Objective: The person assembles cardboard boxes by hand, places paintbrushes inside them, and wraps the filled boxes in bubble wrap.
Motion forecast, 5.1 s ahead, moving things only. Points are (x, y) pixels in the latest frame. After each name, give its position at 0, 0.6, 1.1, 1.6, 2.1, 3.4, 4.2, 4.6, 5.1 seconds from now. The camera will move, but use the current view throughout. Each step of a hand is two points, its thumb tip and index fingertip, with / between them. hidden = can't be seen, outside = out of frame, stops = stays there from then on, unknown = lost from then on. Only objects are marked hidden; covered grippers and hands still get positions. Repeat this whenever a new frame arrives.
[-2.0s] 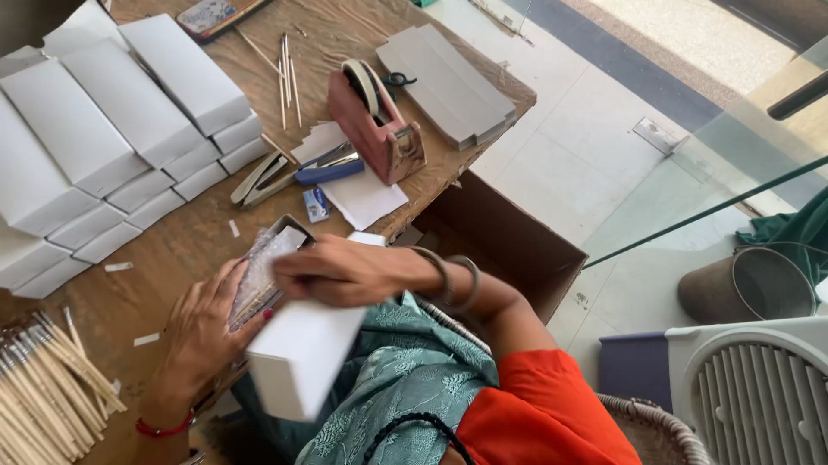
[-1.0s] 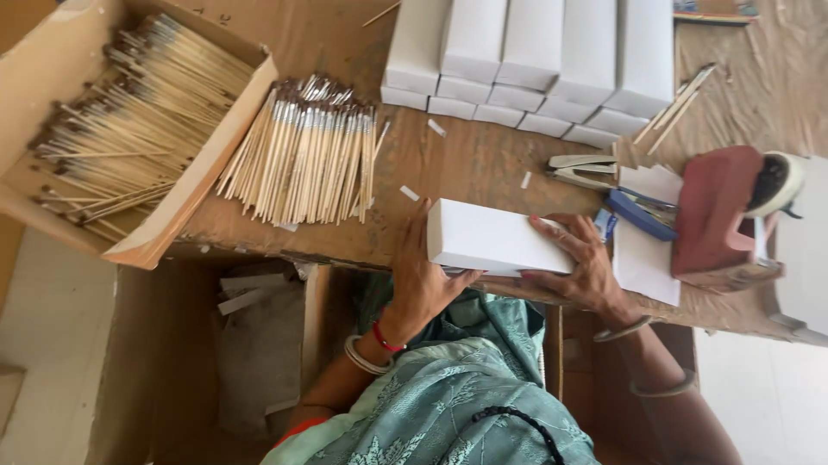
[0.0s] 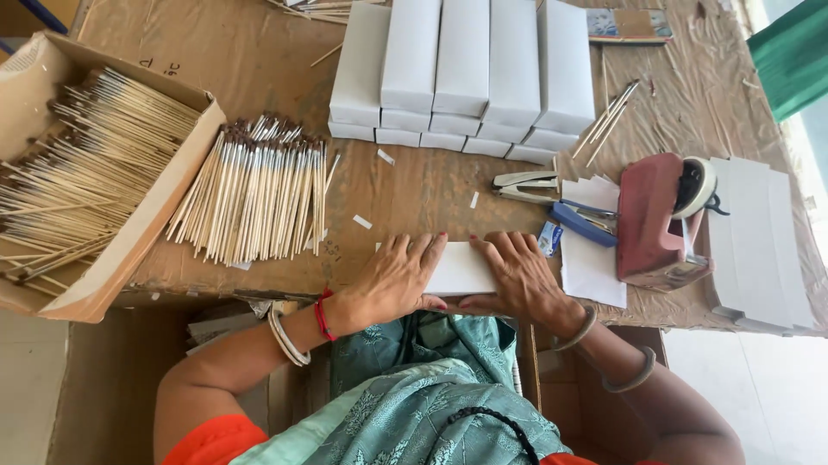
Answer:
white cardboard box (lid): (459, 267) (473, 239) (488, 245) (492, 244) (492, 250) (445, 222) (452, 230) (472, 240) (461, 229)
left hand: (448, 305)/(442, 229) (455, 256)/(460, 226) (454, 264)/(455, 258) (461, 256)/(461, 248) (460, 256)/(465, 252) (452, 242)/(454, 231) (444, 237)/(449, 224) (464, 265)/(461, 255) (437, 265)/(464, 256)
right hand: (459, 305)/(472, 235) (470, 264)/(475, 226) (672, 256)/(688, 254) (687, 247)/(683, 250) (616, 294)/(569, 301) (651, 256)/(656, 251) (672, 296)/(674, 296) (582, 289)/(510, 301) (530, 277)/(462, 266)

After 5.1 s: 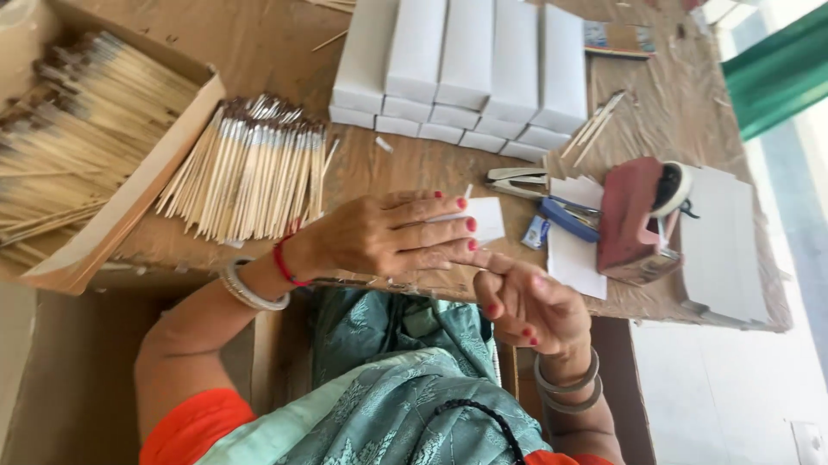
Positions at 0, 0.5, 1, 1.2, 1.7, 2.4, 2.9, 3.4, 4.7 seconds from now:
white cardboard box (lid): (468, 222) (485, 207) (476, 232) (476, 237) (476, 233) (457, 227) (458, 206) (454, 215) (466, 241)
left hand: (441, 260)/(472, 252) (434, 252)/(450, 200) (445, 246)/(453, 238) (441, 249)/(450, 243) (433, 247)/(436, 237) (416, 259)/(434, 232) (463, 227)/(465, 221) (456, 228)/(442, 209) (450, 276)/(477, 276)
right hand: (540, 274)/(466, 260) (683, 261)/(695, 252) (690, 245)/(680, 247) (676, 251)/(671, 259) (505, 259)/(457, 270) (550, 247)/(554, 225) (618, 253)/(618, 249) (694, 248)/(682, 250) (553, 253)/(479, 282)

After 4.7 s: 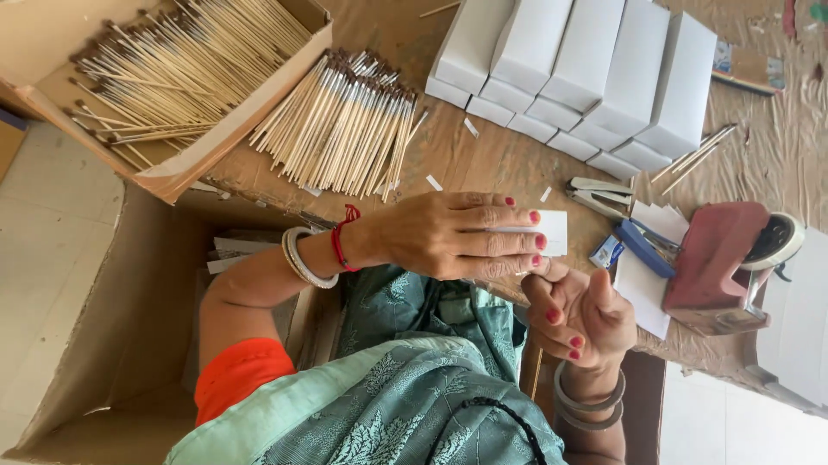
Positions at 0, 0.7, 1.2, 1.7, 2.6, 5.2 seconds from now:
white cardboard box (lid): (528, 234) outside outside hidden hidden hidden
bubble wrap sheet: hidden hidden hidden hidden (292, 232) (259, 223)
left hand: (499, 263)/(530, 270) (490, 46)/outside outside (264, 187)/(274, 202) (283, 232)/(285, 231) (248, 220)/(230, 218)
right hand: (613, 269)/(527, 277) (648, 57)/(638, 56) (678, 50)/(711, 32) (561, 189)/(550, 171) (380, 189)/(367, 169) (574, 220)/(575, 212)

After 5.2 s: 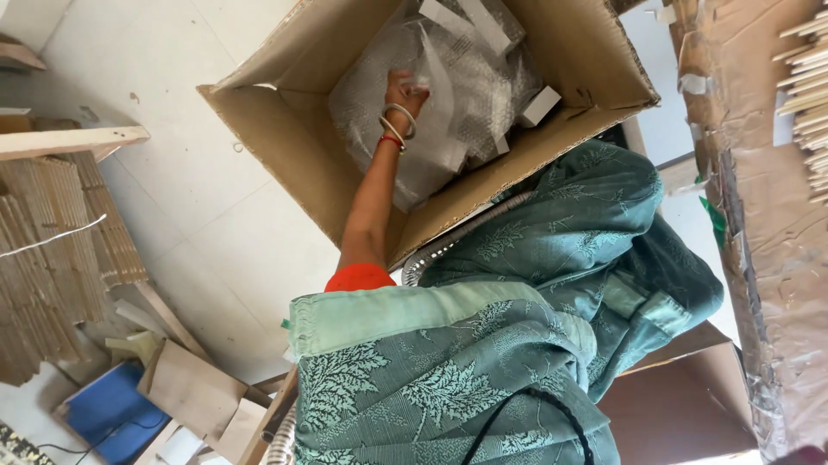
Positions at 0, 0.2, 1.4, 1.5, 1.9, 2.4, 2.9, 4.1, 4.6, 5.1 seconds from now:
bubble wrap sheet: (433, 103) (439, 101) (689, 309) (691, 292) (753, 354) (797, 290) (726, 281) (799, 313) stops
white paper sheet: outside outside outside outside outside outside outside outside (806, 431) (807, 444)
left hand: (427, 93)/(414, 77) (409, 68)/(412, 75) (708, 348)/(736, 343) (733, 363)/(736, 343) (794, 314)/(815, 279) (818, 225)/(782, 222) (764, 201)/(751, 200) outside unknown
right hand: (759, 416)/(770, 412) (706, 376)/(711, 372) (672, 405)/(766, 365) (670, 372)/(767, 361) outside outside (793, 312)/outside outside (784, 425)/(789, 429) outside

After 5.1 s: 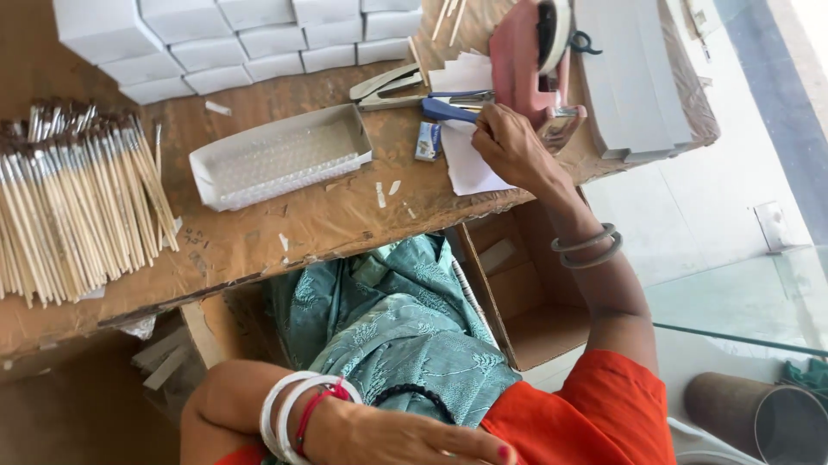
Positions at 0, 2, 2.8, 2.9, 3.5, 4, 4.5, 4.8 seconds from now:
white paper sheet: (472, 155) (278, 148) (337, 115) (336, 121) (351, 135) (359, 126) (301, 124) (301, 124)
small blue and white packet: (427, 141) (427, 141) (427, 141) (427, 141) (427, 141) (405, 91) (301, 121) (301, 121)
bunch of wooden paintbrushes: hidden hidden hidden hidden hidden hidden (133, 184) (144, 204)
left hand: outside (232, 107)/(226, 88) (246, 123)/(205, 110) (242, 127)/(245, 136) (317, 141)/(322, 144) (317, 139)/(320, 137) (118, 152)/(49, 177) (138, 187)/(100, 173)
right hand: (480, 132)/(492, 135) (402, 76)/(398, 69) (380, 96)/(394, 78) (377, 110)/(374, 104) (414, 104)/(401, 101) (383, 136)/(386, 84) (385, 231)/(391, 226) (366, 196)/(369, 190)

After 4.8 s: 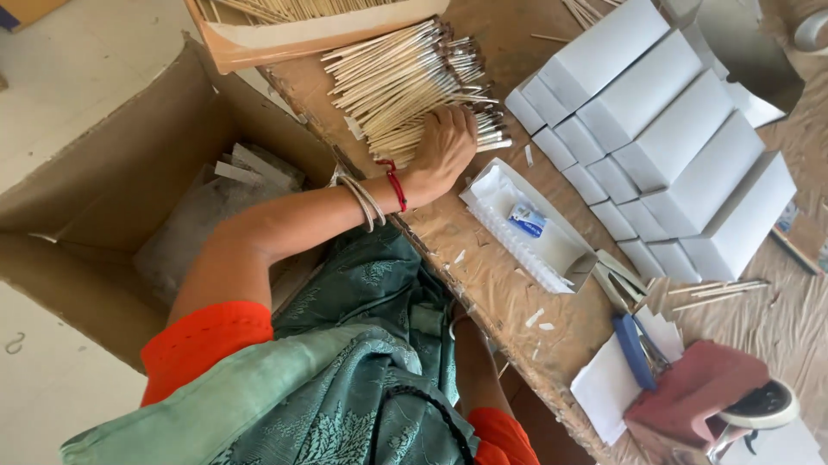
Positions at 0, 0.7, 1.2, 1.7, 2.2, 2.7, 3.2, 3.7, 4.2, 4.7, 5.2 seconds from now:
bunch of wooden paintbrushes: (440, 136) (484, 172) (506, 402) (511, 406) (511, 397) (512, 397) (515, 396) (520, 394) (528, 390) (523, 389) (530, 394)
left hand: (453, 126)/(457, 99) (518, 200)/(520, 182) (458, 445)/(470, 410) (492, 392)/(491, 383) (499, 365)/(491, 372) (496, 354)/(490, 364) (477, 326)/(476, 338) (499, 341)/(503, 342) (500, 329)/(500, 320) (514, 348)/(507, 347) (518, 362)/(512, 360)
right hand: (489, 284)/(493, 282) (465, 319)/(468, 308) (496, 408)/(499, 386) (469, 411)/(482, 388) (472, 400)/(480, 384) (477, 395)/(485, 381) (477, 393)/(475, 382) (482, 390)/(477, 381) (489, 390)/(494, 378) stops

